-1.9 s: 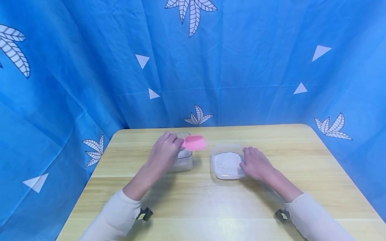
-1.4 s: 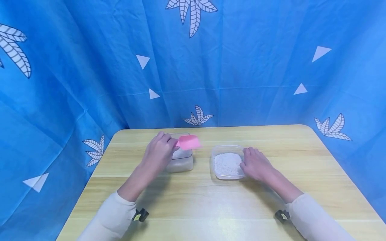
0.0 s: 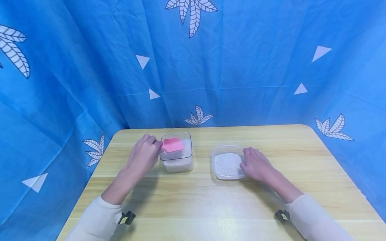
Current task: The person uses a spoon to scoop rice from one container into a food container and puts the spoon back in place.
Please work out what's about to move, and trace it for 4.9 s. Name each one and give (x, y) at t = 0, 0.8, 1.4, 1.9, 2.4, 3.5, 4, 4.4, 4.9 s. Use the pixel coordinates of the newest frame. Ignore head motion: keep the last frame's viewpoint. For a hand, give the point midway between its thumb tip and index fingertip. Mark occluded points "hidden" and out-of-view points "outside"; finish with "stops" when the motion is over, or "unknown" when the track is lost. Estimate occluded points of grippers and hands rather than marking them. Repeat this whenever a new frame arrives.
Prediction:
pink plastic scoop: (172, 145) (170, 148) (172, 149) (175, 150) (177, 151) (180, 152) stops
left hand: (159, 147) (157, 148) (159, 148) (165, 148) (168, 147) (177, 148) (174, 147) stops

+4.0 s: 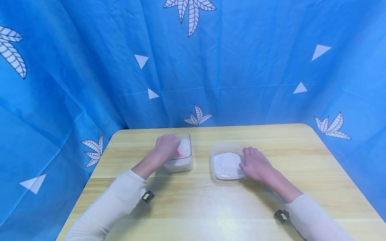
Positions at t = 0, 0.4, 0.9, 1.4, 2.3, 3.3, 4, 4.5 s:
pink plastic scoop: (179, 153) (179, 153) (179, 153) (179, 151) (179, 148) (178, 143) (177, 140) (182, 139)
left hand: (173, 147) (173, 150) (172, 149) (170, 148) (168, 148) (165, 147) (165, 144) (171, 142)

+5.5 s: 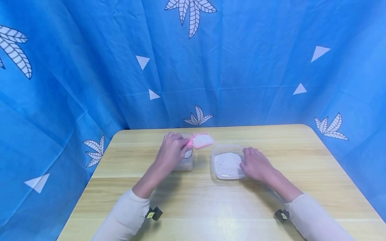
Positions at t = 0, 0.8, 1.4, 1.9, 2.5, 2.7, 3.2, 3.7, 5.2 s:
pink plastic scoop: (200, 142) (204, 148) (206, 150) (208, 152) (209, 150) (210, 150) (211, 148) (206, 145) (184, 139)
left hand: (189, 145) (194, 150) (196, 153) (196, 153) (199, 148) (198, 147) (198, 145) (193, 144) (171, 142)

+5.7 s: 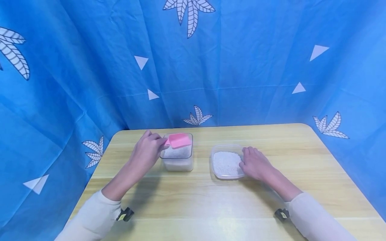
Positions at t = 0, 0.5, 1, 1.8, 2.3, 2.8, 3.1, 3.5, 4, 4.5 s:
pink plastic scoop: (179, 141) (174, 143) (170, 145) (173, 146) (176, 148) (179, 149) (182, 151) stops
left hand: (166, 143) (161, 145) (158, 148) (160, 147) (164, 146) (169, 146) (174, 148) (176, 146) (175, 147) (173, 148)

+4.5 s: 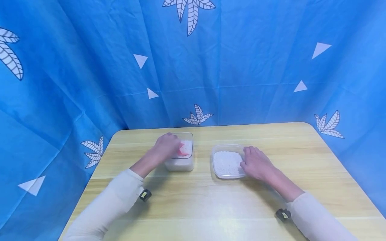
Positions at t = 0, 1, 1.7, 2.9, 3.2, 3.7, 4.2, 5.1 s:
pink plastic scoop: (183, 150) (182, 147) (182, 145) (178, 143) (179, 142) (185, 140) (197, 141) (212, 144)
left hand: (174, 147) (171, 149) (170, 149) (165, 148) (167, 148) (174, 146) (186, 146) (200, 147)

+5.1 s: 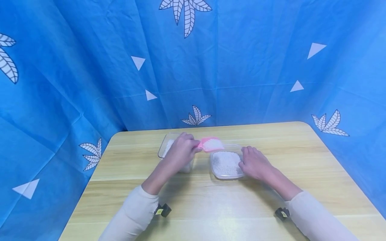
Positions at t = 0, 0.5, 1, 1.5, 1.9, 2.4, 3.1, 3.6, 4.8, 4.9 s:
pink plastic scoop: (210, 145) (213, 145) (217, 145) (220, 146) (221, 145) (222, 144) (222, 143) (216, 142) (201, 138) (199, 137)
left hand: (199, 148) (202, 148) (205, 147) (208, 146) (208, 145) (209, 143) (209, 141) (202, 141) (189, 141) (187, 140)

